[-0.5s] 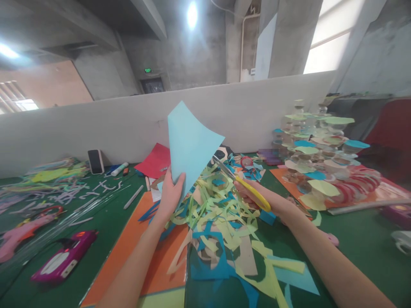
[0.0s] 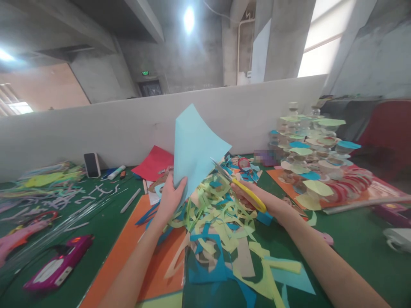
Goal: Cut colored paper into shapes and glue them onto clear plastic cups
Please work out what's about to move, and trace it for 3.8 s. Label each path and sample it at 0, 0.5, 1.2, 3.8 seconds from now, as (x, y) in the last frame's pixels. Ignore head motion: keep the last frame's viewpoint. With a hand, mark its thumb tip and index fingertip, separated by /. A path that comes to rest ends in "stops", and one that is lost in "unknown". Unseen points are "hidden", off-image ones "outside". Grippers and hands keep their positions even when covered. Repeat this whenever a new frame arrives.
light blue paper sheet: (196, 150) (199, 151) (197, 155) (207, 157)
left hand: (185, 177)/(180, 169) (186, 177)/(180, 168) (186, 178)/(181, 169) (192, 180)/(190, 176)

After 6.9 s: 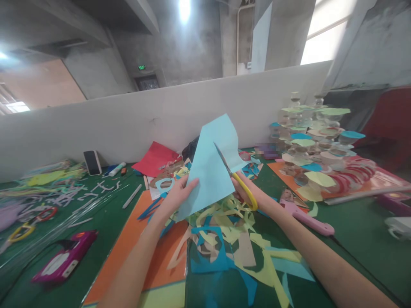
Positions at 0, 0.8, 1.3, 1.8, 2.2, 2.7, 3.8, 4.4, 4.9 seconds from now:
light blue paper sheet: (211, 169) (206, 175) (208, 175) (210, 177) (210, 178) (210, 182) (207, 187) (191, 175) (201, 179)
yellow-handled scissors: (238, 179) (232, 182) (232, 182) (234, 180) (236, 179) hidden (238, 176) (223, 202) (228, 201)
left hand: (200, 178)/(200, 177) (197, 175)/(198, 172) (201, 176)/(201, 172) (205, 181)/(205, 178) (207, 183)/(207, 182) (208, 184)/(209, 181) (202, 178)/(203, 177) (188, 170)/(192, 171) (195, 171)/(195, 169)

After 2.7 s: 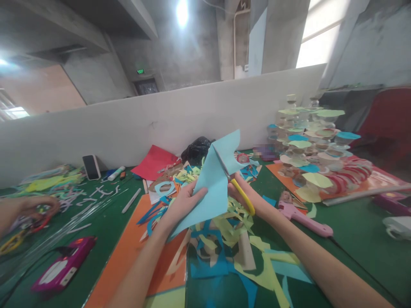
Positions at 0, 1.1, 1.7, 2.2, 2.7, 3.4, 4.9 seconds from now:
light blue paper sheet: (209, 185) (206, 190) (191, 178) (200, 182) (208, 189) (218, 186) (206, 186)
yellow-handled scissors: hidden (237, 180) (223, 206) (228, 205) (234, 212) stops
left hand: (207, 188)/(208, 185) (201, 182)/(202, 180) (187, 174)/(191, 174) (194, 175)/(194, 172) (204, 181)/(200, 176) (211, 187)/(197, 166) (184, 181)/(181, 171)

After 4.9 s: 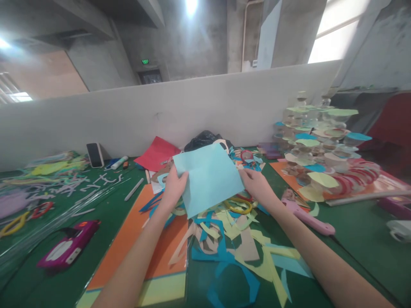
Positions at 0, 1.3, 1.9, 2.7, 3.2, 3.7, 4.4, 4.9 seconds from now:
light blue paper sheet: (209, 178) (200, 169) (203, 170) (206, 167) (208, 176) (209, 176) (206, 174) (209, 171)
right hand: (240, 171)/(238, 180) (231, 182)/(223, 184) (228, 178)/(224, 182) (233, 173)/(227, 176) (237, 177)/(227, 175) (236, 182)/(227, 175) (229, 183)/(224, 181) (232, 171)/(227, 175)

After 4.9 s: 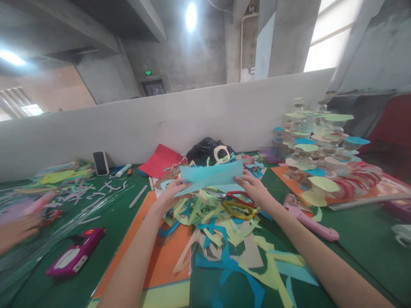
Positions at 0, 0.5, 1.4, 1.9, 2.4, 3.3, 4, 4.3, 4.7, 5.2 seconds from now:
light blue paper sheet: (211, 177) (208, 177) (217, 170) (215, 172) (215, 171) (220, 181) stops
left hand: (194, 184)/(195, 181) (193, 183)/(194, 180) (190, 175)/(195, 169) (180, 172)/(188, 161) (190, 171)/(190, 167) (193, 172)/(196, 171) (194, 173)/(195, 174) (194, 173)/(195, 175) (194, 174)/(195, 174) (192, 173)/(192, 175)
right hand: (233, 177)/(229, 181) (232, 183)/(230, 187) (242, 170)/(240, 175) (241, 171)/(237, 174) (240, 172)/(238, 171) (240, 172)/(238, 175) (239, 173)/(239, 178) (241, 171)/(240, 179) (242, 169)/(242, 181) (243, 168)/(244, 183)

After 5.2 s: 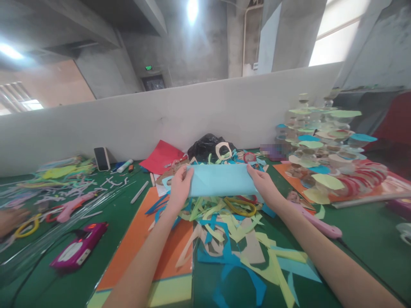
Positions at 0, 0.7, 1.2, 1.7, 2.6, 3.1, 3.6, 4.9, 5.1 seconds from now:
light blue paper sheet: (222, 180) (208, 156) (239, 173) (236, 171) (217, 175) (214, 169) (206, 175) (219, 192) (217, 192)
left hand: (194, 169)/(193, 172) (185, 168)/(185, 172) (204, 174)/(206, 177) (201, 172)/(204, 174) (190, 167)/(191, 176) (186, 169)/(187, 174) (184, 170)/(185, 175) unknown
right hand: (245, 165)/(246, 179) (212, 202)/(212, 199) (206, 198)/(217, 214) (213, 194)/(218, 207) (215, 194)/(215, 209) (246, 166)/(243, 173) (233, 174)/(234, 176) (225, 195)/(233, 203) (225, 193)/(227, 196)

